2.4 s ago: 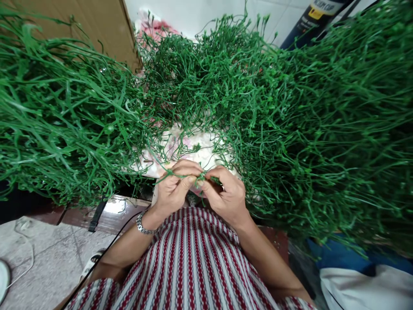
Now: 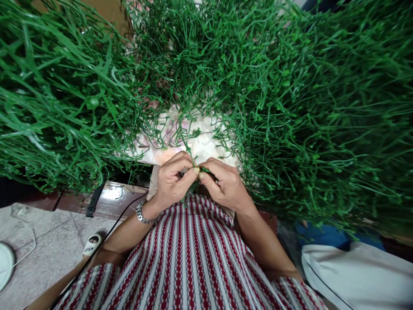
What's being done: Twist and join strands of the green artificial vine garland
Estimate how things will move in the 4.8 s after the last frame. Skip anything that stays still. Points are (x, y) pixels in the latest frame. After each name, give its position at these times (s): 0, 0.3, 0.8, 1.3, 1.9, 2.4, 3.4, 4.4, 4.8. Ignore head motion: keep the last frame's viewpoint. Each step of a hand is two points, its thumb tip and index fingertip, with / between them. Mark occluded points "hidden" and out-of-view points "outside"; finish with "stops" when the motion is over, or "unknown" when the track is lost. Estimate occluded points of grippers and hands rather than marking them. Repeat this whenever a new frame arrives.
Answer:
green artificial vine sprig: (196, 167) (197, 162) (192, 176) (191, 175) (193, 178) (187, 189) (187, 168) (196, 165) (195, 168)
right hand: (199, 174)/(199, 177) (199, 173)/(205, 181) (202, 178)/(203, 188) (202, 184)/(203, 191) (207, 190)/(207, 196) (214, 197)/(213, 204) (197, 169)/(197, 169) (203, 167)/(202, 166) (200, 171)/(200, 172)

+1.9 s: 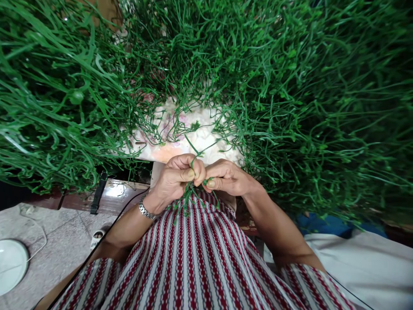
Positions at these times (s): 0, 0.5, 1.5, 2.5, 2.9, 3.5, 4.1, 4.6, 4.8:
green artificial vine sprig: (192, 174) (186, 185) (186, 164) (195, 161) (195, 163) (194, 169) (195, 172) (199, 173) (196, 178)
right hand: (208, 186)/(208, 192) (215, 193)/(214, 200) (197, 165)/(196, 165) (203, 162)/(202, 162) (200, 167)/(200, 167) (196, 177)/(204, 182) (202, 180)/(210, 187) (200, 182)/(207, 188) (205, 192)/(211, 198)

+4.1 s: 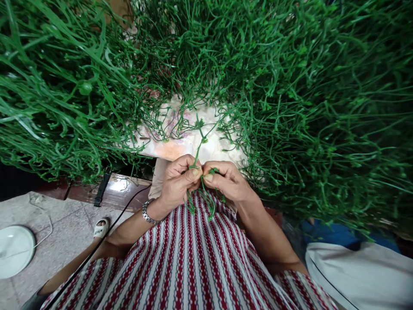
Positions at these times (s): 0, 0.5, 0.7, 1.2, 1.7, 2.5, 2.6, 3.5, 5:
green artificial vine sprig: (196, 169) (201, 170) (197, 174) (194, 163) (203, 164) (201, 170) (200, 172) (199, 161) (202, 173)
left hand: (202, 168)/(197, 173) (204, 174)/(195, 179) (202, 177)/(197, 182) (199, 162)/(197, 165) (211, 167)/(209, 168) (210, 172)/(207, 173) (207, 173)/(206, 174) (203, 151)/(204, 158) (201, 174)/(201, 177)
right hand: (203, 176)/(210, 184) (201, 179)/(208, 186) (206, 189)/(211, 195) (229, 176)/(224, 185) (205, 175)/(206, 174) (203, 179)/(210, 185) (203, 180)/(213, 187) (255, 170)/(248, 173) (206, 179)/(204, 176)

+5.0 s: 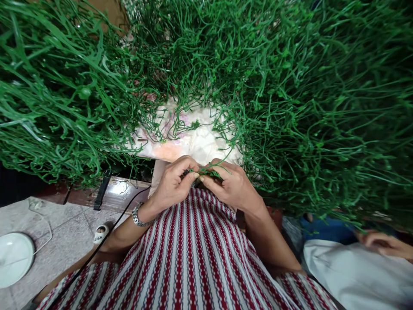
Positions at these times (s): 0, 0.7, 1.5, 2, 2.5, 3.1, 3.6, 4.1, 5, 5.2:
green artificial vine sprig: (199, 171) (199, 184) (195, 178) (198, 187) (190, 189) (193, 174) (199, 176) (196, 169) (199, 180) (196, 178)
left hand: (198, 172)/(197, 175) (197, 184)/(189, 191) (197, 178)/(193, 184) (192, 186)/(193, 194) (194, 194)/(191, 195) (197, 175)/(199, 163) (198, 178)/(200, 173) (194, 173)/(192, 174) (199, 182)/(196, 183) (194, 174)/(190, 174)
right hand: (202, 176)/(201, 174) (201, 187)/(203, 192) (193, 184)/(199, 182) (202, 189)/(203, 194) (204, 208)/(206, 211) (200, 179)/(198, 175) (204, 178)/(201, 179) (223, 170)/(219, 169) (198, 186)/(200, 187) (199, 184)/(200, 189)

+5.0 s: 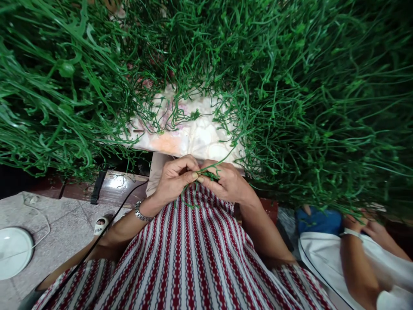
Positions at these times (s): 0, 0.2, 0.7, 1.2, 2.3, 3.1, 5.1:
green artificial vine sprig: (200, 173) (197, 170) (206, 168) (204, 171) (195, 162) (193, 155) (150, 152)
left hand: (201, 174)/(197, 176) (195, 166)/(191, 167) (202, 168)/(203, 168) (204, 170)/(204, 169) (198, 161)/(192, 166) (200, 158)/(197, 159) (171, 162)/(171, 160)
right hand: (199, 178)/(201, 180) (200, 177)/(201, 182) (213, 161)/(213, 162) (199, 175)/(204, 178) (197, 176)/(203, 183) (204, 167)/(201, 166) (360, 164)/outside

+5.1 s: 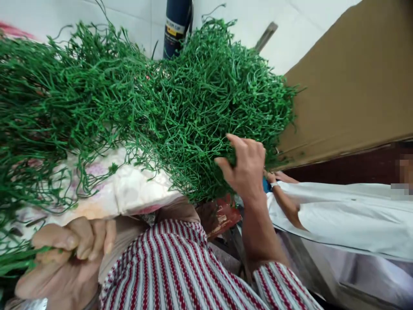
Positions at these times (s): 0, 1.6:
left hand: (64, 246)/(71, 241) outside/(42, 251)

